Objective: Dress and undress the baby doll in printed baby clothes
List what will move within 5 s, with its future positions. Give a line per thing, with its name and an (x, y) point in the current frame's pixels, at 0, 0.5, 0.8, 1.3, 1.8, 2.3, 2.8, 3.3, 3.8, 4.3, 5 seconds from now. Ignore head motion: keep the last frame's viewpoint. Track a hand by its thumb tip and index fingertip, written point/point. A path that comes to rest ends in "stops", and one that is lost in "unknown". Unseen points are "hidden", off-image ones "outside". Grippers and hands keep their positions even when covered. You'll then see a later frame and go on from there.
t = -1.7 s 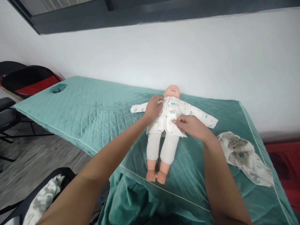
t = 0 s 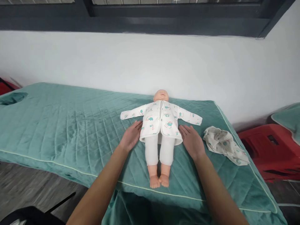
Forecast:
baby doll: (160, 127) (166, 121) (167, 120) stops
white printed baby jacket: (161, 119) (166, 113) (167, 112) (166, 113) (167, 112) (166, 112) (168, 110) (168, 109) (166, 111) stops
white printed baby pants: (225, 144) (225, 144) (225, 144) (225, 144) (225, 144) (225, 144) (225, 144) (225, 144) (222, 143) (232, 171) hidden
right hand: (188, 128)/(182, 124) (183, 108)/(179, 110) unknown

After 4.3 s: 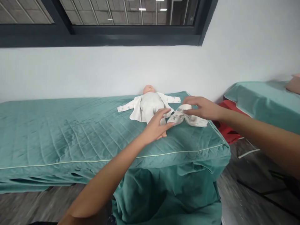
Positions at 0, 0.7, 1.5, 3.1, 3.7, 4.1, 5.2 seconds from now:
white printed baby pants: (187, 116) (154, 151) (149, 145) (160, 143) (161, 129) (160, 122) (154, 121)
left hand: (172, 123)/(172, 112) (162, 104)/(154, 108) (144, 123)/(151, 123) (166, 126)/(167, 128) (165, 108)/(165, 111) (162, 102)/(159, 106) (153, 104)/(154, 104)
right hand: (184, 111)/(186, 113) (174, 128)/(169, 121) (148, 124)/(151, 128) (168, 130)/(167, 130) (170, 113)/(169, 114) (167, 107)/(166, 108) (154, 103)/(158, 106)

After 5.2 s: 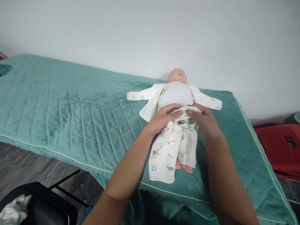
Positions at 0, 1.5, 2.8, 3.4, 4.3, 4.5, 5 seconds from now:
left hand: (184, 112)/(185, 110) (181, 108)/(175, 113) (178, 111)/(181, 112) (178, 110)/(183, 111) stops
right hand: (186, 111)/(190, 115) (173, 135)/(180, 130) (185, 123)/(180, 116) (179, 125)/(177, 119) (181, 120)/(177, 112) stops

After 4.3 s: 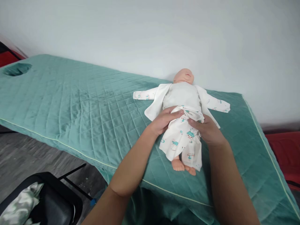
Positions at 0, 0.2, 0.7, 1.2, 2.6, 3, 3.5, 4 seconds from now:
baby doll: (182, 103) (182, 103) (182, 103) (182, 103) (184, 114) (184, 114) (184, 113) (182, 112)
white printed baby pants: (182, 136) (182, 136) (182, 136) (183, 137) (188, 170) (185, 168) (187, 166) (177, 154)
left hand: (185, 112)/(188, 113) (185, 112)/(189, 113) (186, 112)/(190, 113) (187, 113)/(190, 114) (177, 179)/(178, 163) (170, 173)/(168, 172) (171, 165)/(170, 164) (159, 134)/(161, 132)
right hand: (187, 121)/(183, 113) (188, 120)/(184, 112) (189, 120)/(184, 113) (190, 120)/(184, 114) (179, 140)/(180, 143) (178, 141)/(179, 144) (180, 141)/(182, 145) (179, 139)/(175, 137)

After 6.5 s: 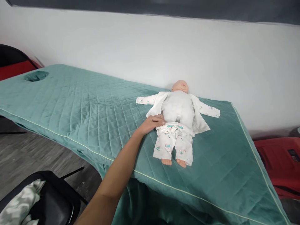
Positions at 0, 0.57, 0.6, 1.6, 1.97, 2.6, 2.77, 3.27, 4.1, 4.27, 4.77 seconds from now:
white printed baby pants: (174, 141) (175, 144) (175, 144) (175, 141) (177, 135) stops
left hand: (166, 123)/(166, 126) (170, 133)/(172, 129) (170, 133)/(172, 130) (177, 131)/(174, 131) (177, 115)/(170, 113) (167, 116)/(164, 117) (166, 119)/(165, 117) (162, 115)/(161, 113) (167, 117)/(172, 112) (166, 118)/(172, 112) (166, 120)/(175, 113)

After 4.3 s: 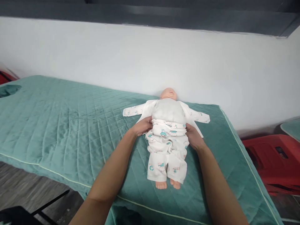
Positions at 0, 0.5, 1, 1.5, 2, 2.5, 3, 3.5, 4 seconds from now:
left hand: (155, 130)/(161, 123) (155, 133)/(164, 123) (157, 128)/(160, 125) (156, 123)/(155, 122) (159, 122)/(156, 123) (156, 113)/(154, 115) (154, 120)/(152, 118) (153, 120)/(153, 120) unknown
right hand: (178, 132)/(175, 124) (177, 131)/(175, 126) (176, 132)/(175, 129) (182, 128)/(182, 126) (178, 127)/(183, 130) (181, 115)/(183, 120) (182, 129)/(182, 126) (181, 126)/(182, 126) (176, 124)/(175, 122)

